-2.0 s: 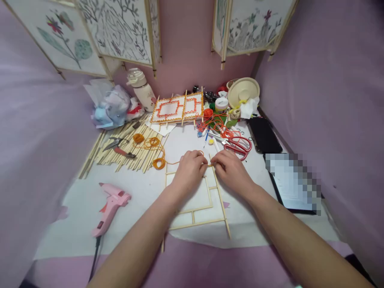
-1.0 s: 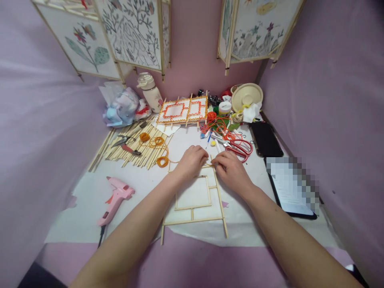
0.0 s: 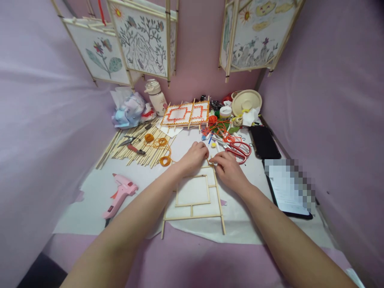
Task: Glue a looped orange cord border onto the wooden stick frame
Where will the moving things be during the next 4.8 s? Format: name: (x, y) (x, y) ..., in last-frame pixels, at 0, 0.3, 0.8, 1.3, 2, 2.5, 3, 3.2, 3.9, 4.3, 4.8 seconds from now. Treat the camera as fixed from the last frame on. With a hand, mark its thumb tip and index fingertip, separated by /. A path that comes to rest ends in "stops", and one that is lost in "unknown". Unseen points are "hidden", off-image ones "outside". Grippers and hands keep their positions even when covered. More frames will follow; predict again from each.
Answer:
pink hot glue gun: (123, 191) (123, 191) (123, 191) (121, 195) (123, 191) (124, 187) (128, 179) (130, 175) (177, 164) (184, 168) (184, 169)
orange cord: (175, 161) (175, 161) (181, 160) (181, 163) (181, 164) (181, 163) (181, 162) (181, 163) (202, 150) (192, 156) (190, 157)
left hand: (206, 156)/(208, 158) (208, 155)/(209, 156) (169, 158)/(177, 161) (96, 211)/(103, 212) (120, 209)/(114, 201) (126, 200)/(115, 191) unknown
right hand: (218, 164)/(208, 163) (216, 165)/(205, 164) (217, 165)/(208, 164) (218, 167)/(209, 165) (217, 167)/(206, 165) (219, 167)/(209, 165) (217, 166)/(208, 163) (217, 166)/(208, 163) (220, 163)/(210, 159) (215, 166)/(212, 165) (216, 155)/(213, 154)

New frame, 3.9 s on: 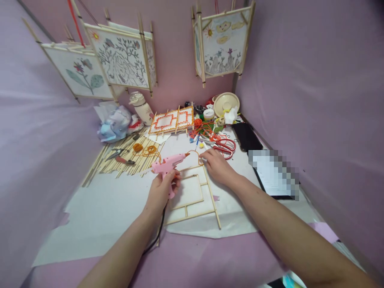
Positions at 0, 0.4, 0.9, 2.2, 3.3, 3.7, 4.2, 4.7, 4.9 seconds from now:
pink hot glue gun: (167, 168) (174, 172) (175, 172) (182, 172) stops
orange cord: (190, 151) (181, 158) (180, 160) (172, 165) stops
left hand: (176, 170)/(179, 175) (181, 174)/(183, 183) (181, 174)/(184, 184) (186, 176)/(187, 187) (188, 176)/(187, 190) stops
right hand: (208, 161)/(199, 159) (204, 165)/(202, 164) (203, 154)/(201, 154) (198, 149)/(198, 150) stops

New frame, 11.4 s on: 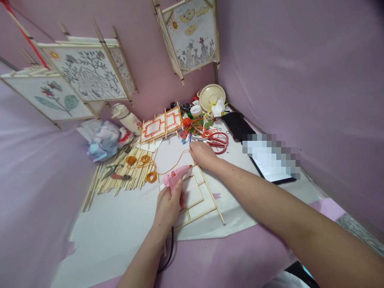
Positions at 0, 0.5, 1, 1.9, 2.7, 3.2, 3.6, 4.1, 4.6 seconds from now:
pink hot glue gun: (175, 178) (174, 178) (173, 179) (129, 213) stops
left hand: (181, 179)/(184, 198) (180, 180)/(183, 200) (179, 180)/(180, 199) (137, 217)/(120, 216) (190, 173)/(193, 174) (189, 172)/(193, 171) (191, 163)/(193, 162) (191, 173)/(196, 174) (193, 173)/(197, 172)
right hand: (192, 148)/(191, 149) (192, 148)/(191, 148) (192, 148)/(191, 149) (182, 156)/(183, 158) (201, 162)/(191, 162) (200, 164)/(191, 162) (202, 161)/(193, 160) (201, 163)/(188, 160) (198, 165)/(190, 164)

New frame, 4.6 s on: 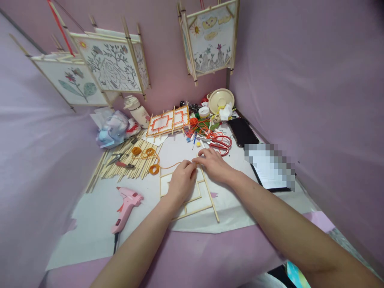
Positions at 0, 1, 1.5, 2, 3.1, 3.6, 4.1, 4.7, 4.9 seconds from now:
left hand: (194, 170)/(198, 170) (196, 171)/(200, 172) (189, 163)/(193, 164) (191, 160)/(193, 161) (191, 159)/(193, 160) (191, 158)/(193, 159) (190, 158)/(192, 159) (188, 160)/(191, 160) (189, 163)/(192, 162)

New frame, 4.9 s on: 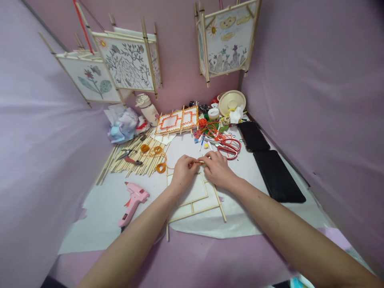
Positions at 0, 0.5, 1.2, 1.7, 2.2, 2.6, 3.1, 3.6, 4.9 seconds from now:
left hand: (197, 164)/(199, 163) (199, 168)/(201, 167) (198, 170)/(200, 168) (199, 170)/(201, 171) (201, 171)/(203, 171) (201, 172)/(204, 173) (197, 168)/(200, 168) (197, 162)/(199, 163) (198, 161)/(200, 162)

